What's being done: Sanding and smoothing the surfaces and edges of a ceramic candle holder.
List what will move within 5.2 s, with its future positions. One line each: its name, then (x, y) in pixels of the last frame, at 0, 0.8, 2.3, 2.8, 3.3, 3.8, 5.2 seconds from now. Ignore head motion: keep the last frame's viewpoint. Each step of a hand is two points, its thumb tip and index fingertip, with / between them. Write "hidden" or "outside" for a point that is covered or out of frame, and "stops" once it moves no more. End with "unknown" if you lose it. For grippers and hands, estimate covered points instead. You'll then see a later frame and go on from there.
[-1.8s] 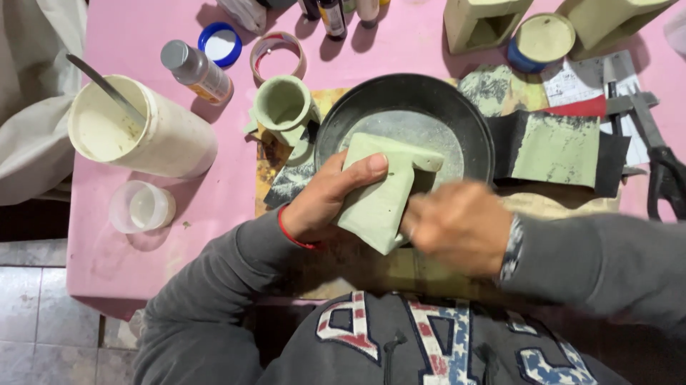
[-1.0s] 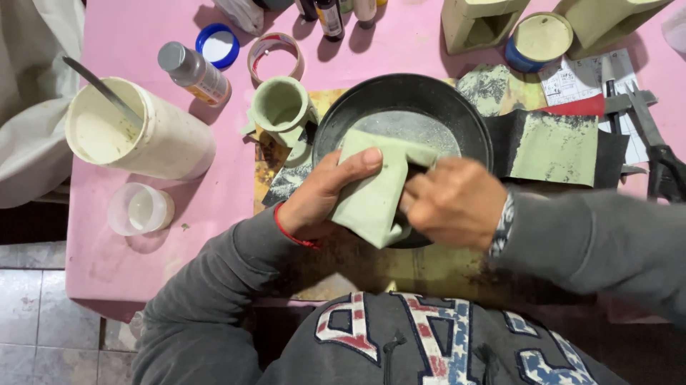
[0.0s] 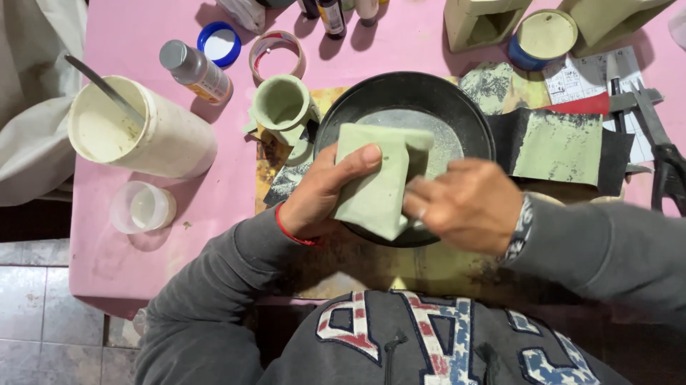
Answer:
pale green ceramic candle holder: (378, 180) (378, 181) (382, 182) (378, 181) (359, 175) (360, 181) (366, 165)
small piece of sandpaper: hidden (407, 196) hidden hidden (478, 184) (458, 175) hidden
left hand: (371, 151)/(397, 150) (366, 153)/(393, 148) (378, 155)/(397, 159) (375, 158)/(396, 152) (302, 148)/(372, 124) (297, 169)/(369, 133) (358, 201)/(359, 103)
right hand: (420, 202)/(416, 197) (438, 227)/(411, 205) (427, 192)/(425, 187) (422, 199)/(429, 198) (525, 182)/(483, 175) (488, 184)/(462, 165) (389, 187)/(364, 177)

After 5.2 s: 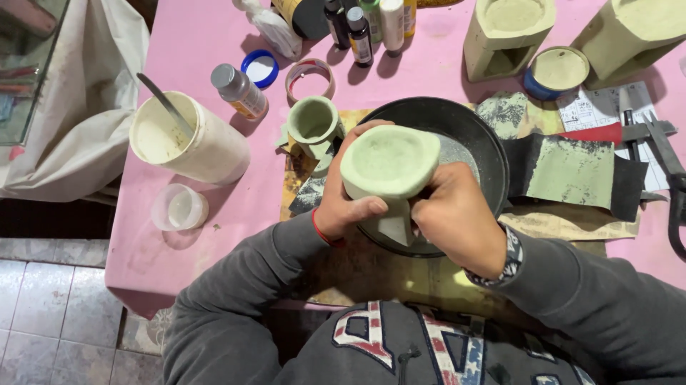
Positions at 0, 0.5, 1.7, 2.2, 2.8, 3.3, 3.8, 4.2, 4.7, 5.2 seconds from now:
pale green ceramic candle holder: (390, 178) (403, 177) (399, 171) (406, 174) (406, 176) (401, 173) (397, 171) (393, 166) (403, 175) (396, 174)
left hand: (382, 208)/(386, 124) (403, 220)/(390, 128) (406, 203)/(387, 119) (409, 211)/(395, 123) (409, 211)/(394, 125) (406, 206)/(392, 124) (404, 198)/(389, 122) (399, 192)/(380, 116) (405, 208)/(394, 124) (400, 202)/(385, 124)
right hand: (409, 201)/(386, 190) (420, 207)/(398, 191) (418, 197)/(394, 182) (413, 201)/(394, 176) (426, 209)/(402, 191) (418, 204)/(402, 196) (413, 194)/(394, 177) (442, 188)/(428, 179) (427, 216)/(409, 203) (438, 195)/(423, 188)

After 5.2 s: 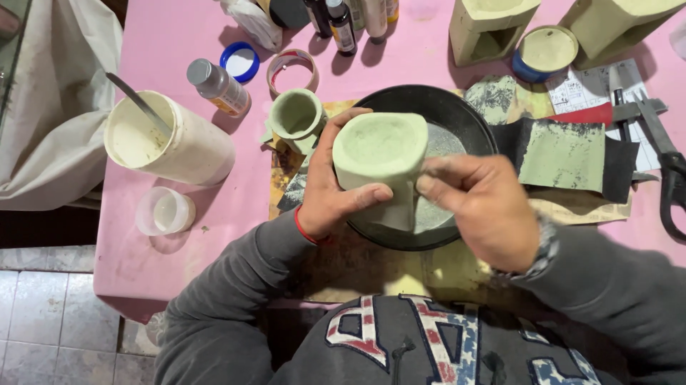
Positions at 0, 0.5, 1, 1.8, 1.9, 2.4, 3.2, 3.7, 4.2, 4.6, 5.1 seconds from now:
pale green ceramic candle holder: (381, 165) (375, 162) (377, 165) (379, 168) (376, 168) (379, 171) (381, 173) (381, 186) (384, 192) (379, 197) (383, 192)
small piece of sandpaper: (418, 178) (413, 186) (414, 190) (414, 193) (410, 206) (413, 194) (412, 211) (481, 156) (473, 159) (470, 164) (468, 165)
left hand: (384, 195)/(367, 112) (381, 191)/(362, 105) (382, 201)/(365, 110) (382, 203)/(369, 114) (378, 201)/(363, 113) (381, 201)/(368, 115) (378, 205)/(373, 116) (337, 142)/(387, 140) (333, 131)/(392, 141) (319, 129)/(413, 152) (327, 128)/(401, 147)
right hand: (425, 185)/(409, 178) (419, 204)/(413, 202) (420, 200)/(412, 195) (417, 200)/(406, 193) (413, 211)/(399, 206) (417, 201)/(406, 193) (424, 220)/(410, 210) (501, 161)/(494, 140) (493, 160)/(479, 145) (492, 162)/(479, 150) (489, 164)/(477, 151)

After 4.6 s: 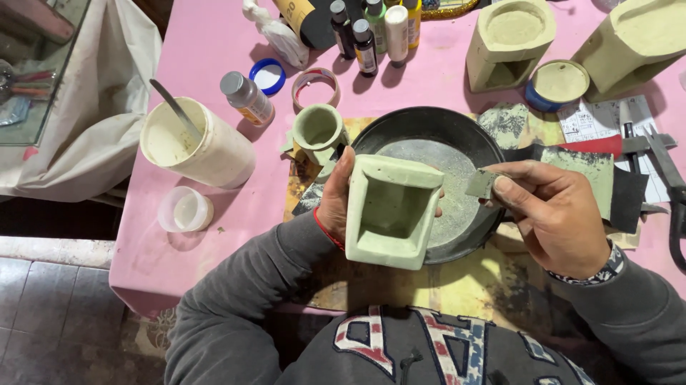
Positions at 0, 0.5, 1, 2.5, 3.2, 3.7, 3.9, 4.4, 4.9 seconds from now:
pale green ceramic candle holder: (392, 211) (396, 206) (399, 204) (398, 213) (397, 201) (381, 196) (380, 197) (386, 199) (390, 196)
small piece of sandpaper: (481, 184) (479, 185) (437, 200) hidden hidden (494, 165) (490, 178) (462, 193) (453, 192)
left hand: (340, 143)/(428, 170) (347, 143)/(415, 165) (358, 147)/(407, 159) (372, 158)/(401, 169) (379, 154)/(410, 167) (348, 140)/(392, 150) (343, 140)/(387, 149) (350, 143)/(384, 150) (357, 141)/(405, 154)
right hand: (503, 183)/(490, 171) (499, 185)/(489, 172) (481, 208)/(453, 193) (474, 207)/(452, 203) (460, 221)/(437, 216) (549, 175)/(509, 159) (523, 179)/(500, 167) (490, 197)/(473, 189) (451, 222)/(428, 214)

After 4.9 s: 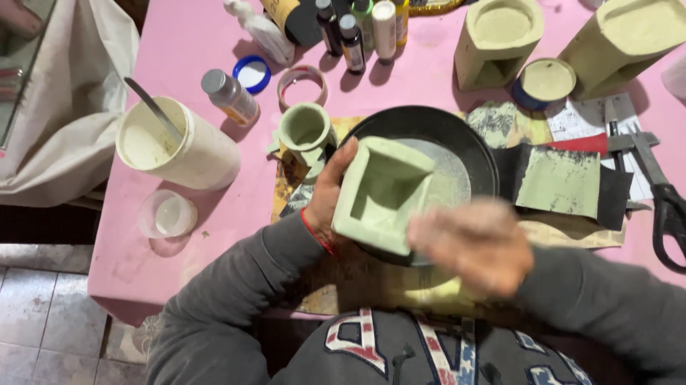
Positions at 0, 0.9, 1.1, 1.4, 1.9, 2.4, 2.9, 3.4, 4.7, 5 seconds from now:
pale green ceramic candle holder: (383, 196) (385, 196) (387, 197) (384, 198) (381, 188) (386, 189) (384, 197) (389, 195) (401, 194) (400, 194)
small piece of sandpaper: (447, 192) (433, 190) (439, 180) (448, 167) (465, 159) (455, 168) (448, 189) (420, 206) hidden hidden
left hand: (350, 140)/(398, 154) (352, 144)/(401, 159) (353, 144)/(400, 156) (347, 142)/(398, 156) (345, 138)/(394, 149) (353, 148)/(393, 154) (346, 172)/(386, 168) (364, 206)/(390, 135) (380, 227)/(394, 140) (382, 232)/(396, 141)
right hand: (445, 222)/(422, 214) (452, 214)/(437, 205) (446, 234)/(429, 227) (473, 182)/(456, 176) (482, 155)/(477, 142) (472, 168)/(463, 161) (467, 191)/(459, 180) (464, 218)/(427, 208) (439, 248)/(414, 226) (436, 248)/(421, 231)

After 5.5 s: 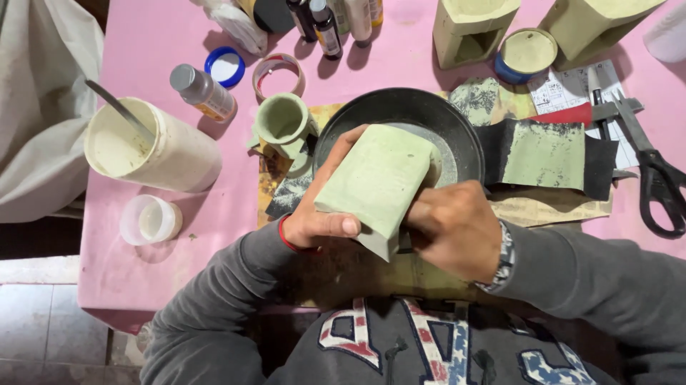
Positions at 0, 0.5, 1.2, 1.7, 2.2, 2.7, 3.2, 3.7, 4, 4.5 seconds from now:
pale green ceramic candle holder: (378, 187) (372, 183) (366, 173) (380, 185) stops
small piece of sandpaper: hidden hidden (430, 183) (428, 186) (430, 189) (426, 191) (421, 208) (418, 208) (423, 193) (423, 204)
left hand: (354, 224)/(376, 125) (346, 226)/(368, 120) (357, 234)/(349, 114) (388, 245)/(353, 131) (379, 238)/(363, 127) stops
right hand: (422, 227)/(397, 211) (431, 232)/(408, 215) (454, 171)/(436, 164) (438, 189)/(423, 189) (436, 194)/(422, 192) (432, 193)/(419, 193) (435, 192)/(421, 190) (436, 193)/(419, 187) (428, 199)/(411, 196) (429, 201)/(410, 197)

